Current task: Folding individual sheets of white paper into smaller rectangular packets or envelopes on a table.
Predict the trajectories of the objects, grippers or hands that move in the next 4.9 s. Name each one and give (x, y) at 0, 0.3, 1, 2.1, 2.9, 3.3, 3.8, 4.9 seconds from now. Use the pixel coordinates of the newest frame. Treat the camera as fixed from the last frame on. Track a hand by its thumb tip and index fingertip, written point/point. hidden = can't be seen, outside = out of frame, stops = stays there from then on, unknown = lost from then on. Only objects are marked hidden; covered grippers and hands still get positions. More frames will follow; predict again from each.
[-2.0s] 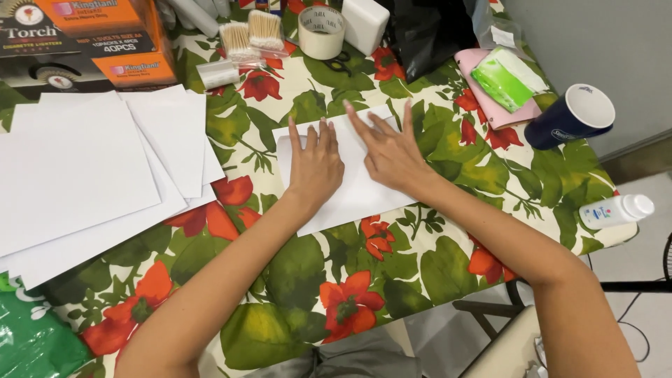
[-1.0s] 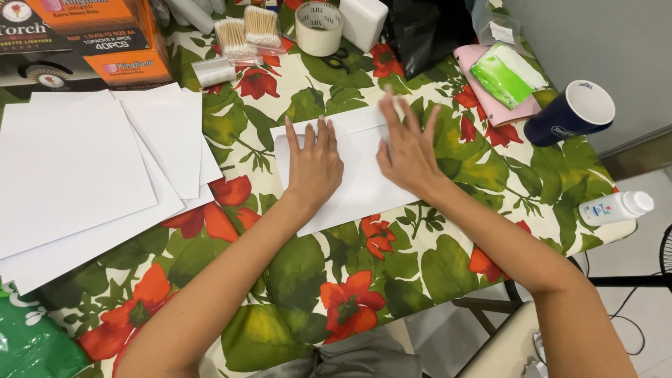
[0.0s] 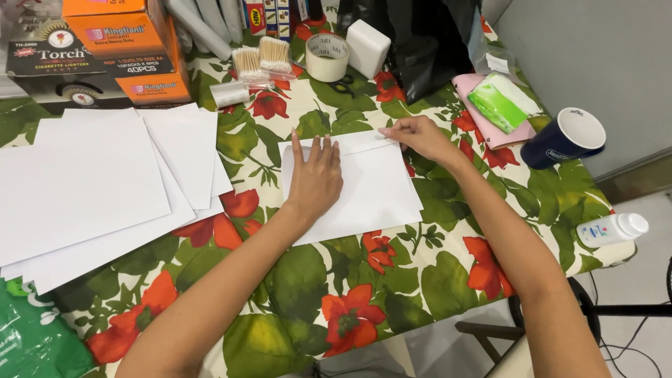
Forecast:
white paper sheet: (354, 191) (357, 193) (385, 194) (384, 186) stops
left hand: (335, 171)/(335, 147) (370, 176)/(351, 144) (364, 187)/(328, 157) (315, 154)/(326, 144) (353, 171)/(338, 147) (376, 211)/(343, 160) (384, 202)/(350, 141) (374, 196)/(330, 159)
right hand: (385, 135)/(389, 141) (379, 145)/(380, 143) (411, 145)/(411, 140) (355, 151)/(346, 150) (357, 159)/(345, 151) (362, 163)/(345, 155) (357, 161)/(348, 161) (361, 161)/(343, 155)

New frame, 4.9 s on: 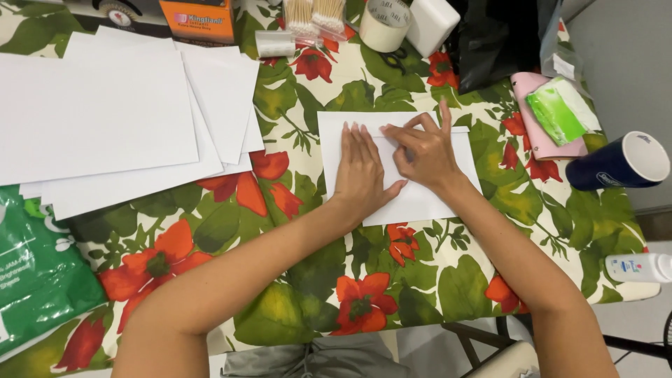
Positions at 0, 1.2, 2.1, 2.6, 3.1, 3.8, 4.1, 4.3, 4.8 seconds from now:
left hand: (406, 183)/(368, 134) (404, 182)/(374, 137) (406, 184)/(373, 147) (400, 187)/(370, 149) (393, 189)/(383, 144) (398, 192)/(383, 141) (396, 195)/(374, 142) (396, 193)/(369, 138) (404, 190)/(370, 135)
right hand: (401, 143)/(383, 133) (403, 147)/(379, 115) (400, 147)/(376, 117) (396, 149)/(371, 121) (395, 148)/(371, 119) (400, 152)/(376, 122) (396, 161)/(368, 121) (402, 158)/(374, 120) (408, 158)/(376, 121)

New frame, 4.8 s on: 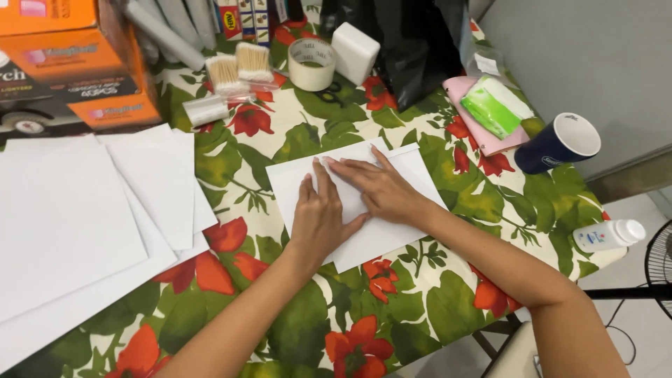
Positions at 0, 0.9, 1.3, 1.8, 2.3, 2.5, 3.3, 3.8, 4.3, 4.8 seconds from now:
white paper sheet: (378, 207) (384, 202) (383, 207) (383, 204) (378, 210) (377, 209) (455, 125) (445, 129) (423, 149) (393, 217)
white paper sheet: (288, 189) (288, 189) (288, 189) (288, 189) (288, 189) (288, 189) (346, 206) (351, 205) (282, 180) (301, 171)
left hand: (372, 218)/(325, 173) (361, 208)/(328, 171) (360, 207)/(328, 170) (360, 208)/(324, 172) (359, 207)/(322, 174) (354, 204)/(322, 172) (298, 205)/(269, 167) (303, 204)/(279, 157) (249, 138)/(244, 115) (230, 117)/(226, 105)
right hand: (367, 186)/(326, 161) (371, 188)/(353, 155) (388, 178)/(381, 150) (417, 166)/(414, 138) (387, 164)/(380, 149) (370, 164)/(374, 155) (499, 99)/(503, 98) (487, 109)/(491, 106) (452, 127)/(449, 107) (347, 110)/(338, 103)

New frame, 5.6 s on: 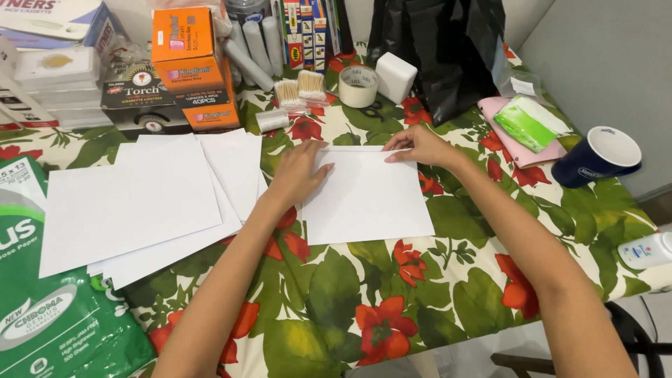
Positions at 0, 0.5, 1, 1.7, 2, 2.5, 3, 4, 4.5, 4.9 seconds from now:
left hand: (330, 167)/(328, 147) (351, 149)/(344, 147) (351, 142)/(352, 141) (353, 163)/(356, 153) (353, 158)/(354, 151) (334, 162)/(337, 154) (355, 162)/(358, 153) (367, 174)/(361, 154) stops
right hand: (388, 162)/(381, 149) (393, 169)/(387, 158) (396, 158)/(388, 145) (384, 162)/(377, 137) (380, 165)/(369, 129) (378, 167)/(367, 133) (386, 165)/(370, 136) (385, 167)/(363, 137) (388, 165)/(370, 138) (403, 162)/(390, 136)

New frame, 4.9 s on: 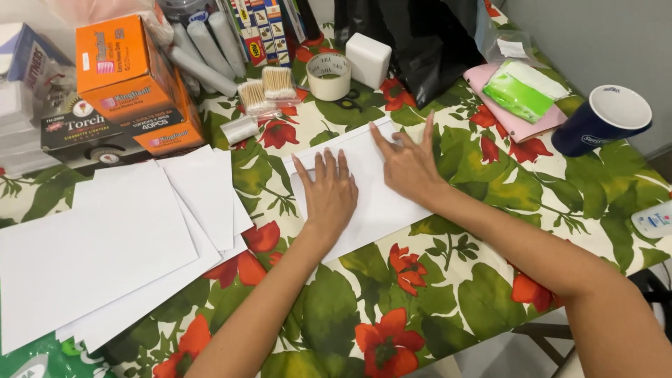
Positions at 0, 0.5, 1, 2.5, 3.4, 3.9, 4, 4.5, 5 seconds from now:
white paper sheet: (361, 193) (365, 196) (367, 196) (379, 196) (370, 203) stops
left hand: (348, 179)/(340, 155) (347, 179)/(339, 156) (350, 179)/(343, 156) (384, 179)/(351, 155) (390, 188)/(354, 158) (373, 190)/(327, 171) (372, 191)/(326, 177) (375, 191)/(330, 161) (365, 193)/(301, 174)
right hand: (388, 157)/(370, 130) (403, 155)/(392, 116) (385, 149)/(382, 136) (400, 142)/(401, 136) (388, 149)/(390, 145) (392, 151)/(395, 148) stops

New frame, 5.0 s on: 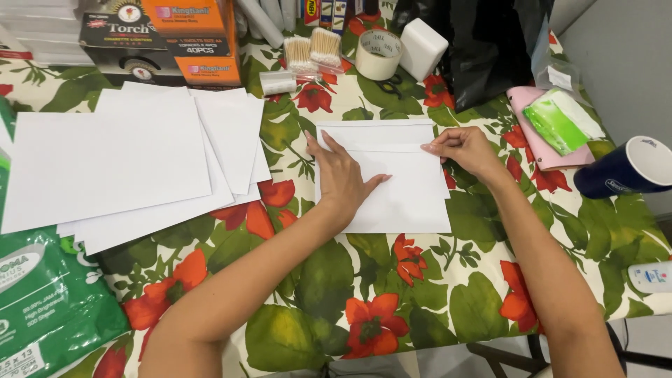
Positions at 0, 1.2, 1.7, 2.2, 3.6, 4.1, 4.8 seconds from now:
white paper sheet: (383, 189) (383, 165) (375, 168) (388, 172) hidden (381, 123) (381, 123)
white paper sheet: (107, 168) (100, 167) (111, 171) (300, 132) (386, 175) stops
left hand: (387, 178)/(330, 142) (193, 223)/(130, 155) (183, 207)/(144, 163) (312, 177)/(313, 146) (369, 133)/(374, 128) (374, 150)/(386, 124) (390, 166)/(393, 135)
right hand: (427, 148)/(429, 145) (393, 161)/(397, 124) (391, 161)/(394, 129) (418, 136)/(399, 132) (406, 151)/(396, 119) (407, 147)/(397, 124) (407, 152)/(393, 111)

